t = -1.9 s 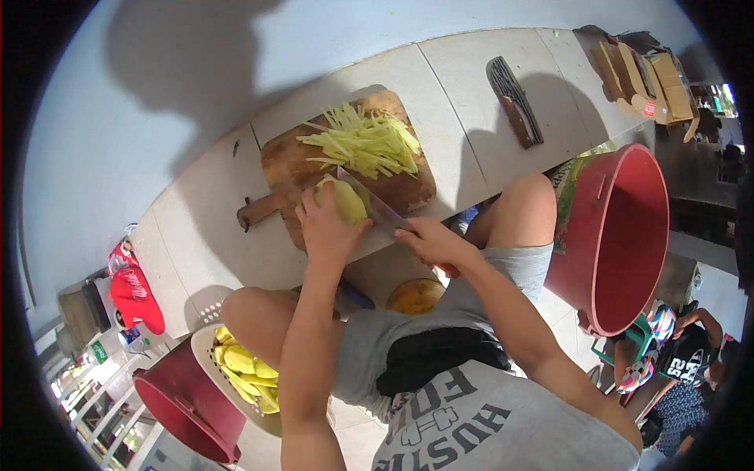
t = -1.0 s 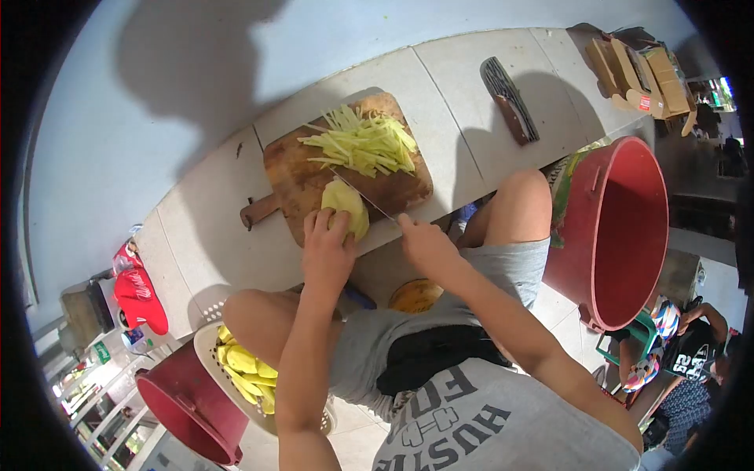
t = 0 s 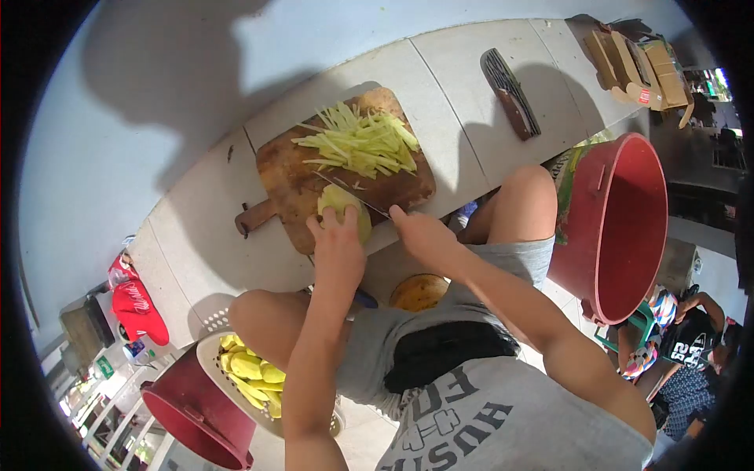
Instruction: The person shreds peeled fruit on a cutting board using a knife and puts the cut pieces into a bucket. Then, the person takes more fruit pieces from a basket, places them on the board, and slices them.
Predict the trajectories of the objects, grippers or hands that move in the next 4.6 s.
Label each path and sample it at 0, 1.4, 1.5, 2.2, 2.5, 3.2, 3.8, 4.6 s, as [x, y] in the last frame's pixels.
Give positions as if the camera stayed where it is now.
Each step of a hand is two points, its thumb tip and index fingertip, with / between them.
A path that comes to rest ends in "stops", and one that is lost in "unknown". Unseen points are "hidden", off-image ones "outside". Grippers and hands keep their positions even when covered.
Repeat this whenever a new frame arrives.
kitchen knife with reddish-brown handle: [366, 204] [355, 200] [356, 197] [362, 206] [371, 217] [363, 208] [364, 210] [375, 221]
peeled yellow-green fruit piece: [344, 211] [344, 212] [344, 213] [341, 210] [340, 215] [336, 215] [338, 219] [331, 219]
right hand: [404, 231]/[400, 219] [393, 225]/[389, 217] [390, 223]/[387, 214] [397, 232]/[396, 222] [405, 241]/[405, 234] [389, 226]/[388, 218] [395, 229]/[392, 222] [403, 243]/[403, 233]

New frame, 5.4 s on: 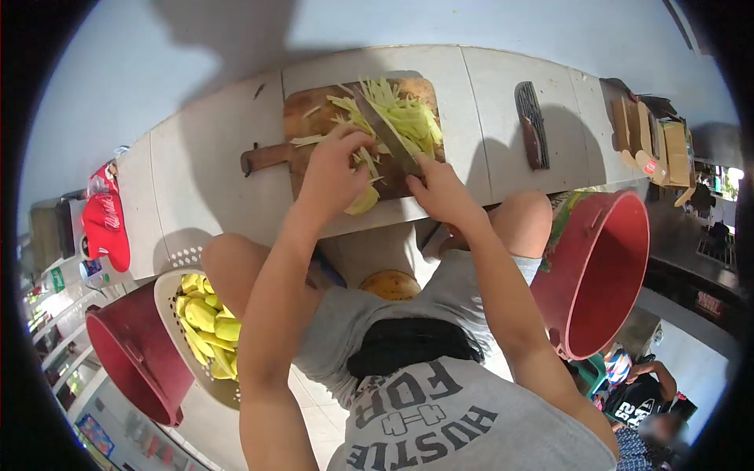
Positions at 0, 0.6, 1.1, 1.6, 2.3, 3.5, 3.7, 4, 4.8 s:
kitchen knife with reddish-brown handle: [395, 145] [407, 149] [418, 170] [434, 179] [392, 197] [401, 178] [385, 188] [373, 196] [365, 187]
peeled yellow-green fruit piece: [363, 199] [363, 199] [363, 199] [363, 199] [354, 185] [358, 182] stops
left hand: [365, 167]/[371, 145] [369, 161]/[366, 146] [385, 189]/[427, 166] [339, 156]/[343, 113] [359, 213]/[363, 194] [358, 210]/[367, 194] stops
right hand: [410, 180]/[414, 169] [423, 190]/[431, 182] [436, 206]/[447, 193] [461, 235]/[467, 223] [411, 227]/[420, 221] [413, 212]/[417, 202] [410, 222]/[416, 212] [408, 240]/[410, 225] [397, 227]/[398, 216]

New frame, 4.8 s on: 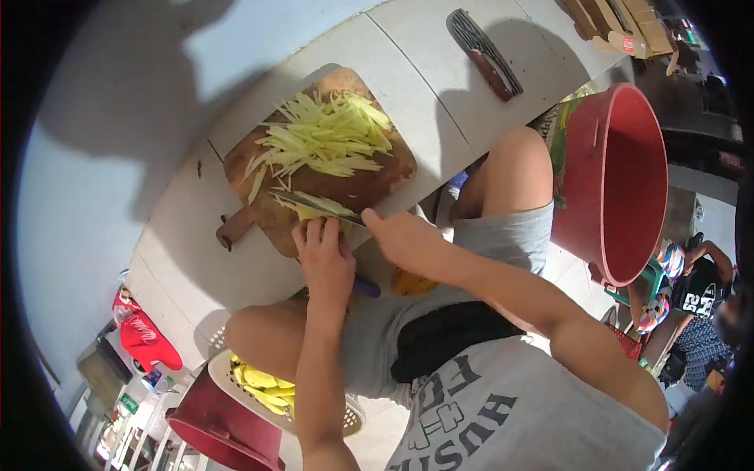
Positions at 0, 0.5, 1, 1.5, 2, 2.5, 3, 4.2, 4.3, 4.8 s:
kitchen knife with reddish-brown handle: [332, 213] [332, 213] [336, 217] [338, 202] [344, 200] [353, 231] [338, 221] [337, 208] [336, 214] [350, 233]
peeled yellow-green fruit piece: [319, 213] [320, 214] [321, 219] [324, 223] [322, 231] [316, 221] [312, 220] [322, 236] [320, 237] [304, 236]
left hand: [338, 237]/[336, 216] [337, 239]/[337, 220] [335, 237]/[337, 220] [336, 238]/[334, 220] [337, 238]/[332, 222] [334, 237]/[334, 228] [334, 237]/[334, 223] [330, 244]/[332, 230] stops
right hand: [382, 238]/[379, 225] [375, 235]/[375, 220] [376, 234]/[373, 219] [374, 230]/[370, 216] [377, 219]/[380, 209] [406, 259]/[398, 238] [380, 241]/[379, 226] [372, 230]/[369, 219] [376, 232]/[372, 219] [392, 253]/[389, 241]

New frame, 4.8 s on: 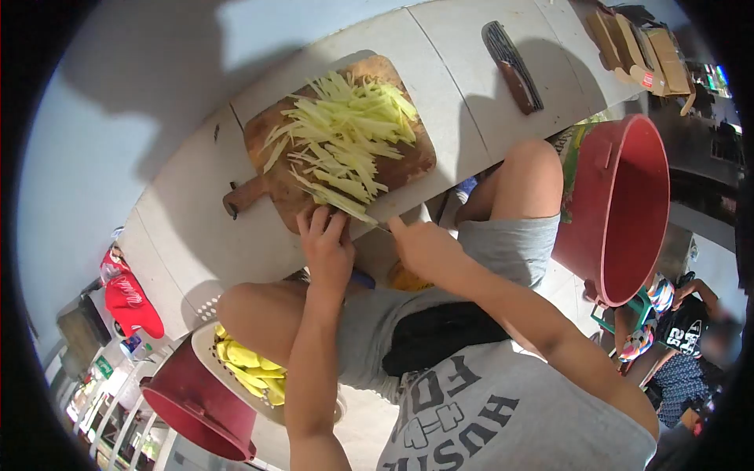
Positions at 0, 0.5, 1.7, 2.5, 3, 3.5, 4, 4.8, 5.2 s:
kitchen knife with reddish-brown handle: [363, 217] [364, 217] [360, 210] [362, 211] [358, 205] [353, 205] [353, 206] [349, 204] [344, 201]
left hand: [341, 224]/[344, 211] [340, 225]/[343, 212] [339, 222]/[337, 207] [340, 221]/[339, 209] [335, 222]/[337, 209] [336, 223]/[337, 210] [335, 224]/[337, 209] [329, 223]/[331, 211] [327, 220]/[328, 209]
right hand: [402, 242]/[401, 231] [402, 245]/[400, 232] [390, 230]/[391, 219] [391, 231]/[393, 223] [380, 227]/[382, 218] [378, 228]/[381, 220] [377, 227]/[379, 216] [377, 229]/[381, 221] [373, 224]/[376, 214]

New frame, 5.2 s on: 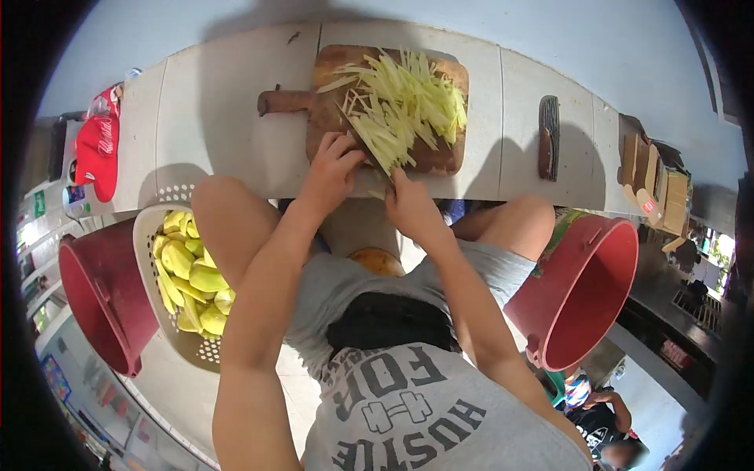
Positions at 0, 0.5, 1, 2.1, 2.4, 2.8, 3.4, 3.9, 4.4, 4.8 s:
kitchen knife with reddish-brown handle: [373, 157] [370, 161] [380, 158] [386, 159] [380, 162] [376, 156] [364, 145] [367, 143] [374, 148] [371, 141]
left hand: [350, 164]/[360, 153] [354, 159]/[359, 149] [353, 159]/[360, 149] [352, 150]/[351, 134] [348, 148]/[352, 136] [346, 149]/[352, 137] [347, 143]/[350, 134] [346, 137]/[347, 126] stops
right hand: [387, 190]/[393, 183] [380, 189]/[385, 181] [394, 188]/[400, 183] [395, 190]/[404, 187] [392, 192]/[400, 187] [390, 187]/[396, 181] [376, 171]/[383, 168] [380, 175]/[385, 169] [394, 183]/[401, 179] [394, 182]/[397, 180]

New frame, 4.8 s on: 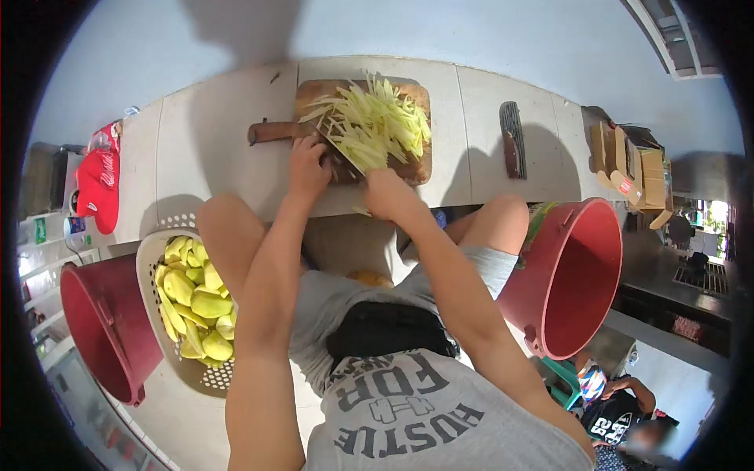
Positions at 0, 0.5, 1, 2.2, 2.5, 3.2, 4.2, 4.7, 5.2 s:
kitchen knife with reddish-brown handle: [349, 161] [374, 144] [397, 161] [352, 180] [346, 183] [358, 165] [426, 159] [423, 152] [436, 141]
left hand: [326, 157]/[326, 148] [334, 153]/[326, 135] [346, 152]/[334, 129] [319, 169]/[319, 156] [323, 169]/[324, 161] [329, 166]/[328, 156] [338, 147]/[344, 116] [366, 176]/[366, 138] [346, 168]/[341, 137]
right hand: [372, 195]/[375, 193] [385, 178]/[391, 173] [405, 195]/[415, 195] [360, 208]/[369, 205] [355, 211]/[363, 208] [368, 196]/[376, 191] [438, 199]/[447, 185] [430, 174]/[425, 172] [438, 161]/[436, 157]

